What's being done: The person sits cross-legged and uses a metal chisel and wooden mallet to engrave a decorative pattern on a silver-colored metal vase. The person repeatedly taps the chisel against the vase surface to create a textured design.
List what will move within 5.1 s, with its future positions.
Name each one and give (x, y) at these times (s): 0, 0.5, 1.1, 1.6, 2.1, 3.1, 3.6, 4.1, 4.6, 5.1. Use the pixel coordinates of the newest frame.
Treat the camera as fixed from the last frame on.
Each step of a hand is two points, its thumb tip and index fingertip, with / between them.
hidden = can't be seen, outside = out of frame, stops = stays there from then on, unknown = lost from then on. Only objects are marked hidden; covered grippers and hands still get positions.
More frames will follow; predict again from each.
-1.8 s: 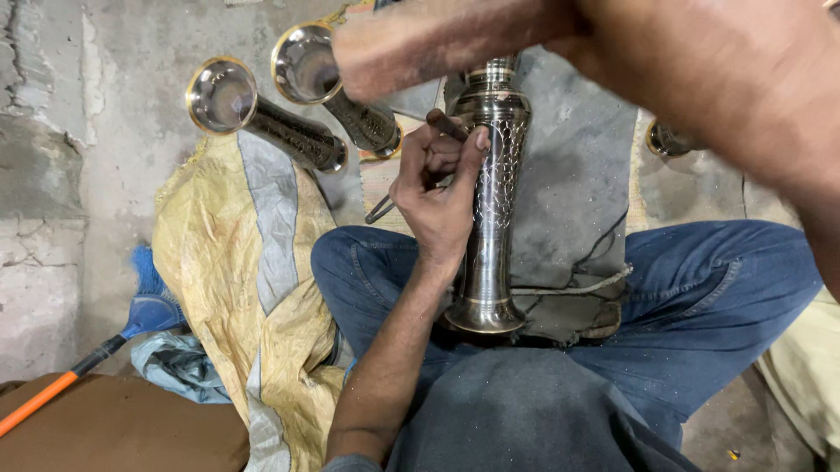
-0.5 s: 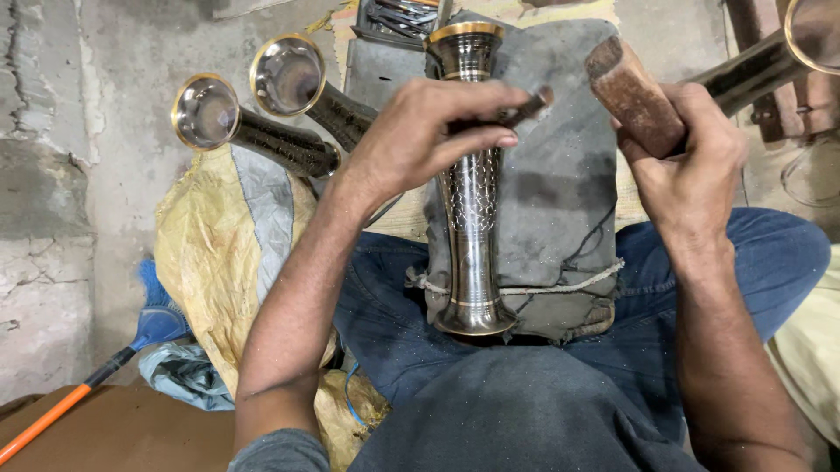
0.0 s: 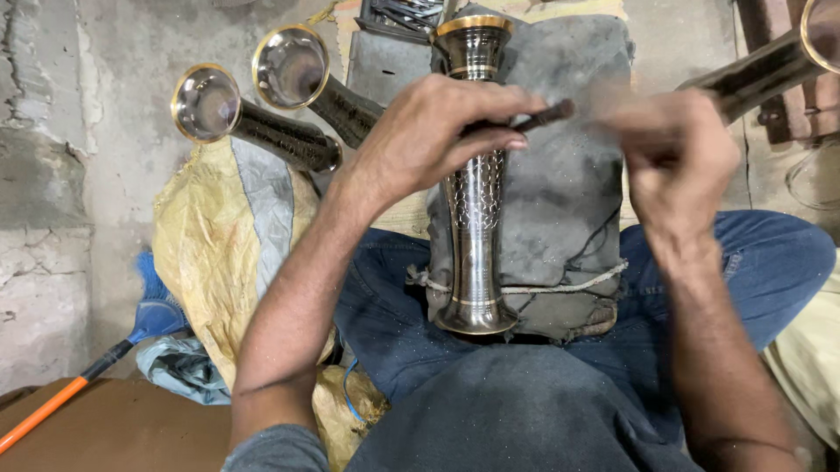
metal chisel: (532, 123) (465, 98) (444, 125) (458, 124) (504, 90) (547, 124) (516, 89) (455, 98) (451, 102) (447, 119)
wooden mallet block: (637, 121) (567, 23) (497, 35) (518, 55) (637, 14) (689, 119) (630, 70) outside (497, 8) (498, 36)
left hand: (519, 149)/(536, 105) (476, 123)/(460, 85) (465, 131)/(439, 130) (474, 133)/(449, 120) (508, 119)/(497, 82) (534, 147)/(556, 108) (510, 119)/(516, 74) (475, 120)/(453, 95) (470, 123)/(450, 91) (468, 123)/(446, 125)
right hand: (648, 122)/(658, 115) (611, 44)/(640, 19) (583, 27)/(593, 0) (596, 30)/(592, 7) (651, 53)/(667, 12) (645, 123)/(678, 114) (658, 84)/(678, 69) (591, 11)/outside (572, 17)/outside (591, 25)/outside

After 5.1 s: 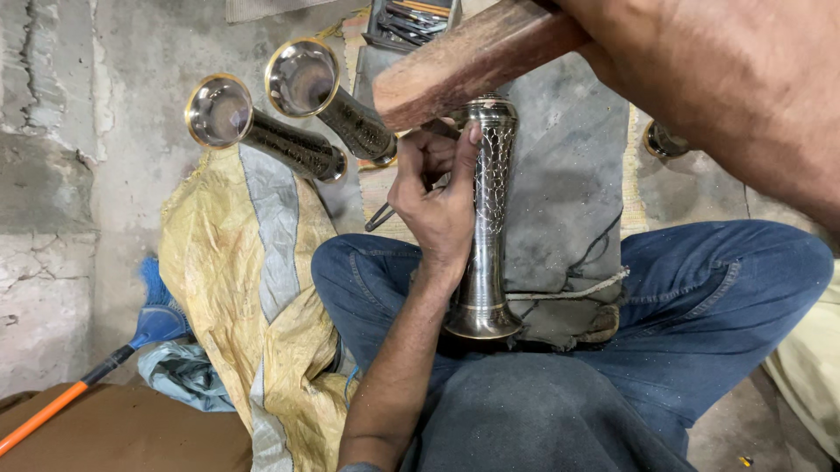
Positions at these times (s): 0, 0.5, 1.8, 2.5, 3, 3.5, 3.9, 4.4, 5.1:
metal chisel: (449, 130) (454, 136) (544, 113) (516, 92) (456, 103) (450, 118) (446, 130) (460, 116) (509, 81)
wooden mallet block: (499, 52) (478, 81) (672, 99) (650, 65) (573, 67) (504, 69) (454, 70) (497, 48) (635, 33)
left hand: (470, 134)/(448, 136) (472, 142)/(454, 141) (529, 141)/(544, 102) (510, 125)/(515, 78) (470, 116)/(454, 89) (462, 132)/(440, 137) (468, 132)/(448, 135) (480, 127)/(458, 121) (508, 111)/(510, 64)
right hand: (587, 43)/(579, 10) (563, 47)/(538, 19) (634, 115)/(667, 104) (641, 86)/(674, 73) unknown

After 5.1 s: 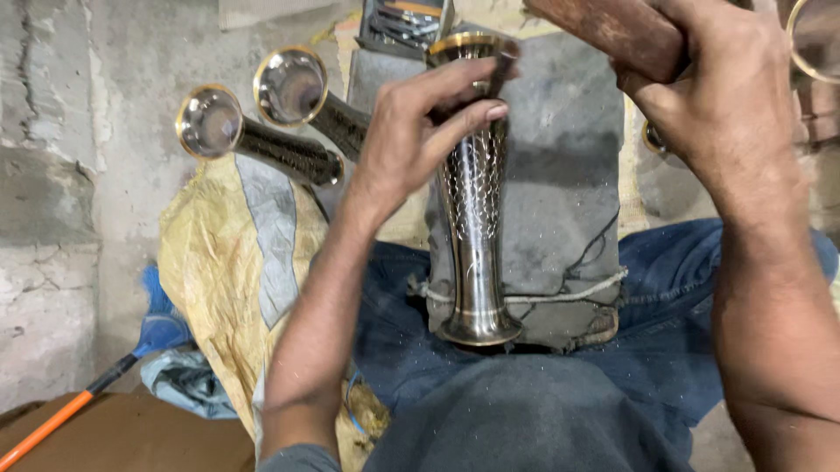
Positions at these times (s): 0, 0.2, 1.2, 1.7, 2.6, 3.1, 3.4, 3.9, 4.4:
metal chisel: (496, 84) (525, 98) (461, 81) (432, 109) (451, 81) (512, 80) (524, 82) (550, 114) (541, 94)
wooden mallet block: (623, 31) (658, 66) (558, 15) (540, 41) (511, 85) (605, 56) (614, 86) (666, 140) (671, 129)
left hand: (497, 114)/(497, 66) (514, 126)/(530, 82) (469, 104)/(455, 68) (451, 120)/(430, 102) (464, 101)/(448, 64) (514, 107)/(507, 55) (524, 113)/(530, 66) (536, 136)/(567, 95) (531, 128)/(551, 76)
right hand: (639, 73)/(655, 24) (634, 86)/(676, 45) (621, 23)/(643, 5) unknown

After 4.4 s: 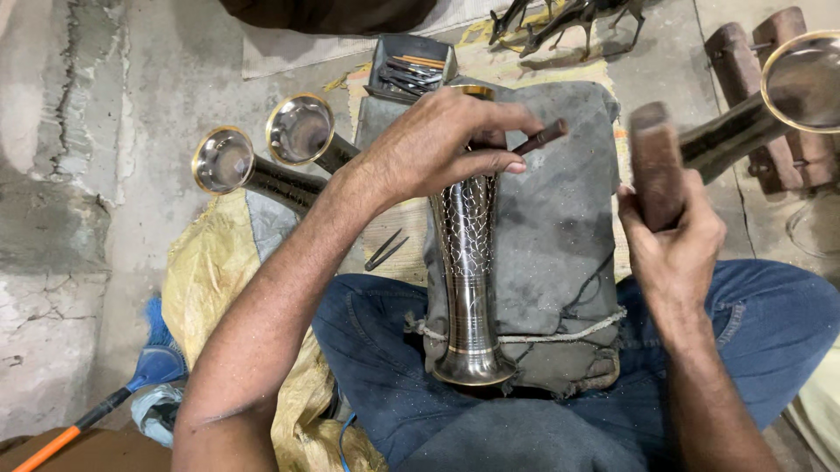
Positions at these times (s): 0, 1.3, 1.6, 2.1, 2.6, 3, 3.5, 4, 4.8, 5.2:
metal chisel: (530, 144) (478, 120) (454, 129) (434, 162) (425, 162) (435, 155) (479, 130) (489, 121) (510, 134) (470, 126)
wooden mallet block: (658, 177) (566, 62) (512, 63) (464, 99) (446, 90) (465, 92) (549, 75) (617, 88) (654, 94) (593, 48)
left hand: (521, 174)/(539, 128) (481, 145)/(472, 109) (465, 151)/(448, 123) (458, 166)/(433, 167) (447, 166)/(429, 174) (459, 164)/(431, 156) (489, 152)/(471, 120) (496, 155)/(490, 115) (506, 167)/(507, 122) (477, 155)/(463, 121)
right hand: (622, 195)/(653, 188) (607, 93)/(620, 41) (577, 50)/(588, 26) (532, 73)/(530, 43) (519, 80)/(505, 53) (548, 71)/(530, 52) (611, 94)/(616, 61) (613, 129)/(644, 98) (615, 145)/(640, 122) (599, 94)/(614, 63)

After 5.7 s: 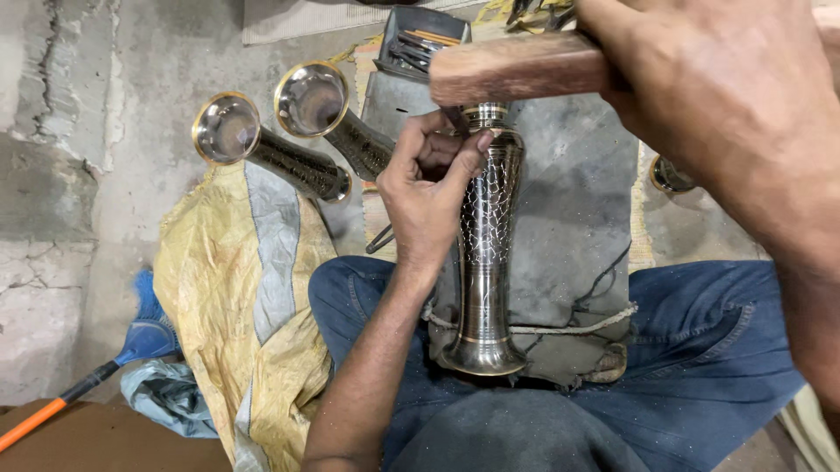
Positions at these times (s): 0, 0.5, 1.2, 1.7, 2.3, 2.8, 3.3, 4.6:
metal chisel: (459, 122) (517, 130) (517, 133) (476, 130) (454, 152) (408, 178) (366, 202) (410, 226)
wooden mallet block: (538, 68) (625, 107) (622, 110) (541, 68) (506, 73) (446, 175) (492, 98) (474, 86)
left hand: (480, 141)/(458, 121) (511, 165)/(521, 124) (512, 162)/(516, 125) (488, 149)/(476, 117) (470, 163)/(450, 150) (467, 194)/(445, 181) (378, 195)/(366, 189) (423, 226)/(418, 212)
right hand: (608, 63)/(615, 30) (636, 121)/(663, 102) (650, 139)/(687, 109) (608, 56)/(617, 27) (589, 28)/(575, 9) (533, 117)/(531, 83) (474, 161)/(496, 29) (455, 157)/(498, 52)

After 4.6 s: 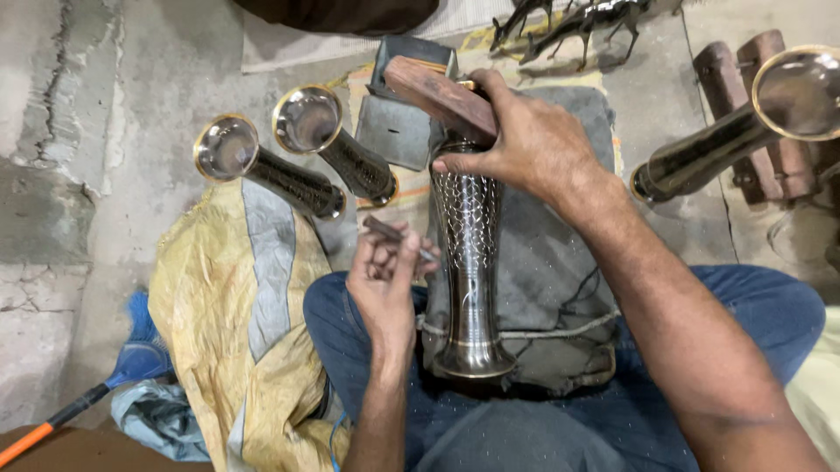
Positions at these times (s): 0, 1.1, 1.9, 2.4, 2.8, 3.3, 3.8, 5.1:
metal chisel: (400, 239) (390, 257) (382, 249) (441, 145) (443, 148) (451, 138) (480, 132) (537, 187)
wooden mallet block: (457, 108) (537, 112) (488, 95) (535, 87) (533, 69) (531, 39) (561, 76) (618, 201)
left hand: (412, 238)/(407, 225) (405, 247)/(398, 244) (391, 239)/(385, 238) (461, 153)/(436, 130) (466, 159)/(439, 148) (471, 152)/(446, 128) (489, 155)/(472, 121) (522, 201)/(551, 174)
right hand: (441, 173)/(477, 77) (500, 148)/(535, 66) (463, 167)/(502, 65) (536, 136)/(554, 91) unknown

